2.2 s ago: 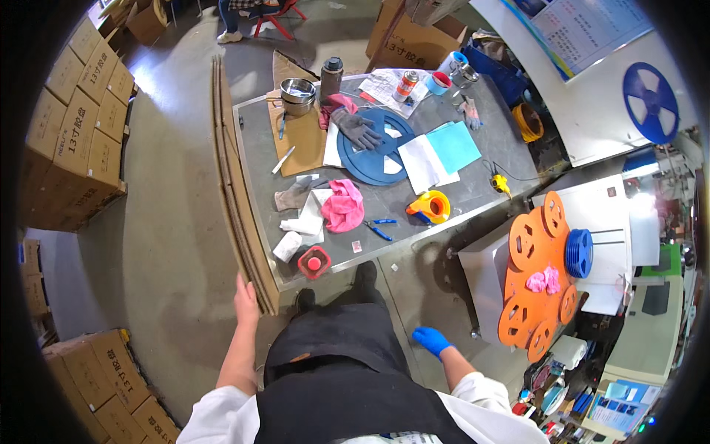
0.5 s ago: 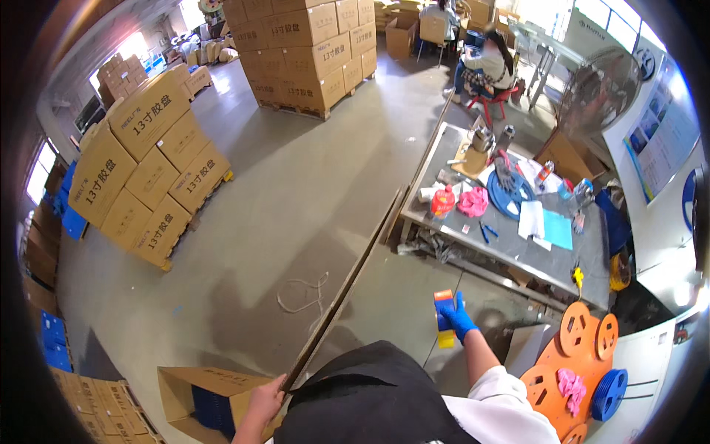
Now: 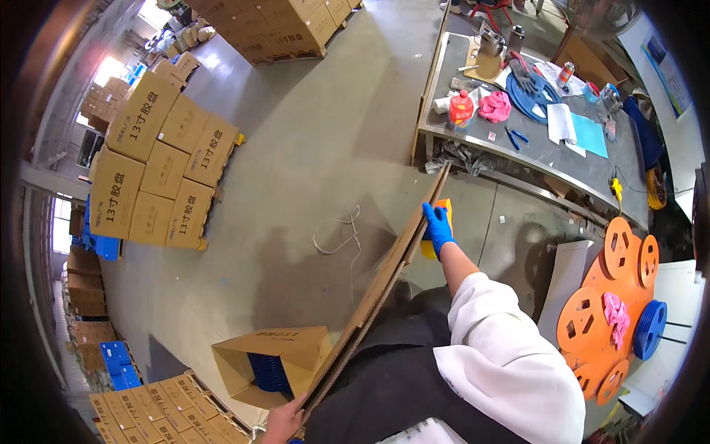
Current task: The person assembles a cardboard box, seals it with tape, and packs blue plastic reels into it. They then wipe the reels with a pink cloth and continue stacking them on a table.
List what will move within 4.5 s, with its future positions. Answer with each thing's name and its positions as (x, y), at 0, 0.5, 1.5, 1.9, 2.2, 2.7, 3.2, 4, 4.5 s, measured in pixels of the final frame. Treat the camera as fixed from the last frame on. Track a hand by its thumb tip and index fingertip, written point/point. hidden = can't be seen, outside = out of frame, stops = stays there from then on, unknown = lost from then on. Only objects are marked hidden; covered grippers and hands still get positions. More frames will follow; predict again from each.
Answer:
brown cardboard box: (375, 294) (402, 279) (448, 285) (454, 281) (478, 264) (469, 266) (467, 271) (463, 261) (463, 261)
orange and blue tape dispenser: (437, 228) (525, 242) (513, 283) (520, 278) (534, 266) (516, 272) (506, 275) (493, 282) (495, 288)
left hand: (299, 411)/(303, 394) (280, 327)/(284, 307) (419, 280)/(420, 253) (375, 248)/(378, 238) (426, 217)/(423, 205) (419, 206)/(420, 203) (430, 219)/(422, 207) (482, 266)/(482, 270) (478, 283)/(481, 279)
right hand: (424, 207)/(436, 208) (501, 233)/(519, 217) (491, 300)/(492, 282) (510, 300)/(496, 285) (530, 293)/(546, 267) (501, 289)/(519, 273) (515, 280)/(514, 273) (502, 290)/(502, 287) (506, 301)/(502, 291)

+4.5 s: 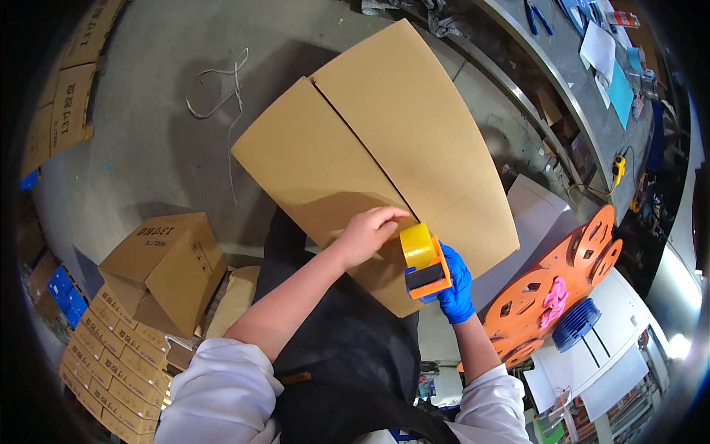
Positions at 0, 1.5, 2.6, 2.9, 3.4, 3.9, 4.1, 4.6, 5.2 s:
brown cardboard box: (375, 166) (375, 166) (375, 166) (375, 166) (375, 166) (375, 166) (375, 166) (380, 163) (392, 163)
orange and blue tape dispenser: (424, 262) (435, 282) (420, 258) (401, 231) (432, 267) (392, 186) (352, 133) (335, 119) (412, 212)
left hand: (396, 224)/(404, 215) (430, 294)/(428, 275) (397, 234)/(401, 234) (378, 191)/(380, 190) (383, 178)/(375, 183) (332, 88)/(325, 89) (298, 46)/(290, 47) (306, 70)/(299, 66) (317, 66)/(319, 69)
right hand: (436, 281)/(433, 247) (434, 297)/(434, 268) (416, 287)/(421, 260) (405, 257)/(413, 235) (432, 286)/(448, 269) (397, 200)/(413, 191) (354, 137)/(379, 138) (330, 117)/(361, 130) (418, 233)/(434, 222)

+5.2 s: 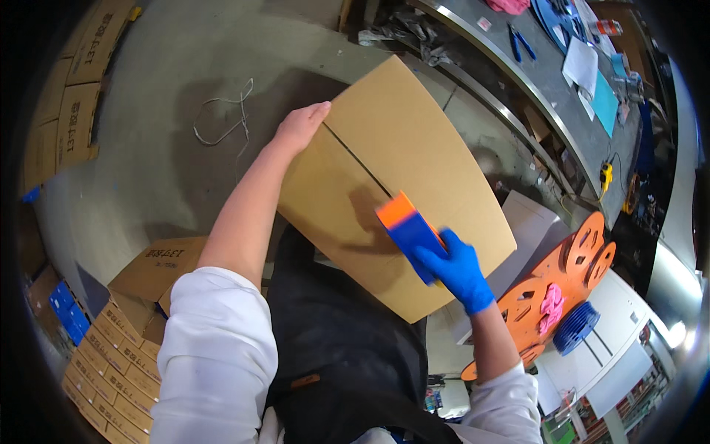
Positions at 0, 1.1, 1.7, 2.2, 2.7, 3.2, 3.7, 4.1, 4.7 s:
brown cardboard box: (394, 191) (389, 198) (394, 190) (383, 175) (385, 164) (383, 165) (501, 314) (505, 366) (422, 297)
orange and blue tape dispenser: (413, 235) (469, 318) (444, 274) (557, 168) (598, 122) stops
left hand: (326, 104)/(326, 106) (441, 264)/(465, 244) (437, 254)/(460, 233) (428, 252)/(446, 233) (408, 233)/(434, 220) (311, 49)/(305, 57) (300, 236)/(330, 205) outside/(372, 441) (418, 196)/(455, 179)
right hand: (419, 252)/(433, 242) (469, 331)/(473, 325) (432, 272)/(438, 277) (564, 179)/(569, 185) (451, 247)/(459, 260) (461, 245)/(457, 254) outside (435, 443)/(449, 428) (367, 389)/(370, 371)

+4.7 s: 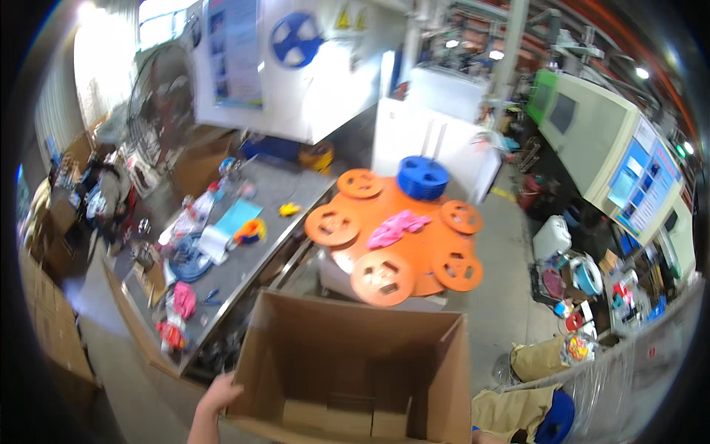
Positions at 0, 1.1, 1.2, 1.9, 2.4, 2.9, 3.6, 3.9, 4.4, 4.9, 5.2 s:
brown cardboard box: (349, 372) (280, 332) stops
stack of blue plastic reels: (423, 178) (423, 178) (423, 178) (424, 182) (428, 186) (411, 180) (371, 269) (387, 263) (384, 244) (401, 254) (404, 258)
blue plastic reel: hidden hidden hidden hidden hidden hidden hidden hidden (375, 254) (311, 267) (309, 277)
left hand: (242, 389)/(244, 373) (259, 366)/(254, 347) (275, 375)/(267, 356) (337, 404)/(331, 406) (341, 388)/(335, 393) (351, 348)/(346, 346) (404, 251)/(384, 232) (329, 304)/(315, 297) (391, 277)/(365, 274) (307, 292)/(332, 280) (304, 300)/(333, 284)
right hand: (452, 395)/(439, 393) (429, 416)/(430, 420) (434, 415)/(435, 419) (427, 206)/(430, 201) (423, 213)/(424, 212) (443, 171)/(436, 175) (430, 231)/(422, 245) (446, 233)/(441, 249) (420, 233)/(408, 248) (441, 232)/(430, 247) (454, 231)/(446, 247)

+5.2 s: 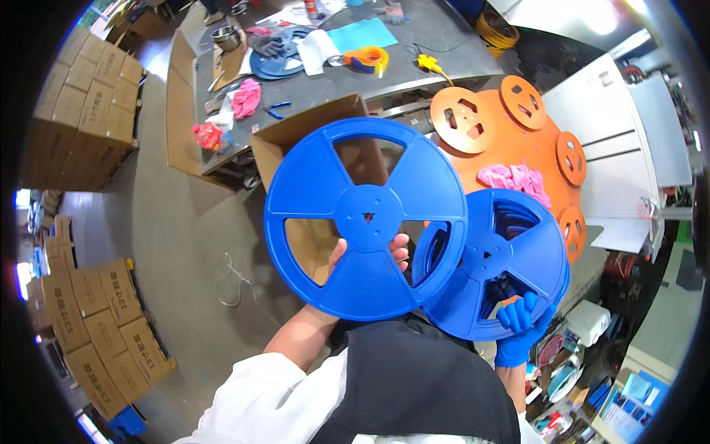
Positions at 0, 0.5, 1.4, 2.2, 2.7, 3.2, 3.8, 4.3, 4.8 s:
stack of blue plastic reels: (491, 263) (516, 265) (503, 263) (514, 259) (524, 261) (529, 244) (483, 262) (477, 264) (509, 255)
blue plastic reel: (366, 218) (292, 202) (342, 205) (371, 180) stops
blue plastic reel: hidden hidden hidden hidden hidden (412, 202) (359, 212) (329, 215) (342, 195)
left hand: (340, 236)/(394, 228) (264, 234)/(314, 205) (338, 203)/(349, 212) (493, 295)/(509, 258) (437, 260)/(435, 230) (401, 236)/(423, 224) (342, 234)/(385, 230) (332, 227)/(347, 223) (356, 196)/(350, 190)
right hand: (553, 305)/(531, 308) (567, 323)/(545, 333) (562, 321)/(538, 329) (555, 325)/(532, 337) (558, 326)/(534, 334) (518, 287)/(501, 275) (535, 290)/(517, 281) (547, 304)/(524, 300) (564, 321)/(540, 324)

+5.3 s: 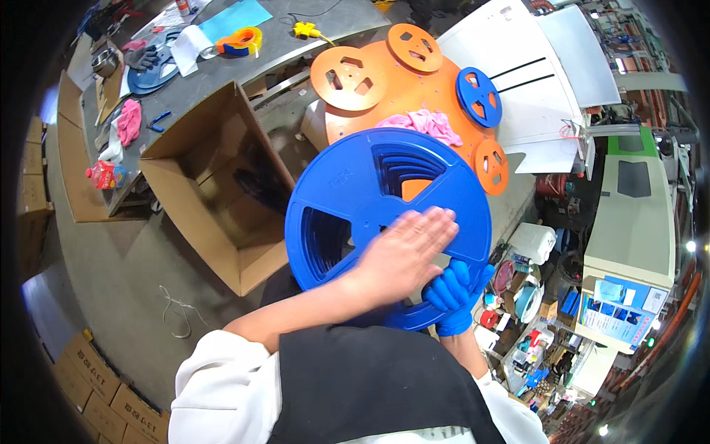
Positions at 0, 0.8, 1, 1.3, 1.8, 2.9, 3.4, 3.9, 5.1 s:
stack of blue plastic reels: (388, 229) (393, 216) (395, 228) (396, 235) (396, 241) (382, 224) (376, 238) (375, 213) (395, 216)
blue plastic reel: hidden (304, 206) (247, 221) (236, 230) (231, 235) (239, 193) stops
left hand: (429, 262)/(441, 213) (320, 241)/(312, 203) (225, 252)/(275, 218) (214, 260)/(266, 226) (214, 254)/(251, 227) (342, 208)/(322, 158) (386, 258)/(389, 213) (348, 250)/(323, 203) (210, 257)/(251, 231)
right hand: (493, 266)/(467, 282) (433, 247)/(404, 242) (459, 238)/(426, 243) (471, 239)/(445, 244) (472, 244)/(446, 247) (494, 254)/(468, 275) (482, 258)/(455, 278) (490, 251)/(457, 265) (453, 215)/(428, 218)

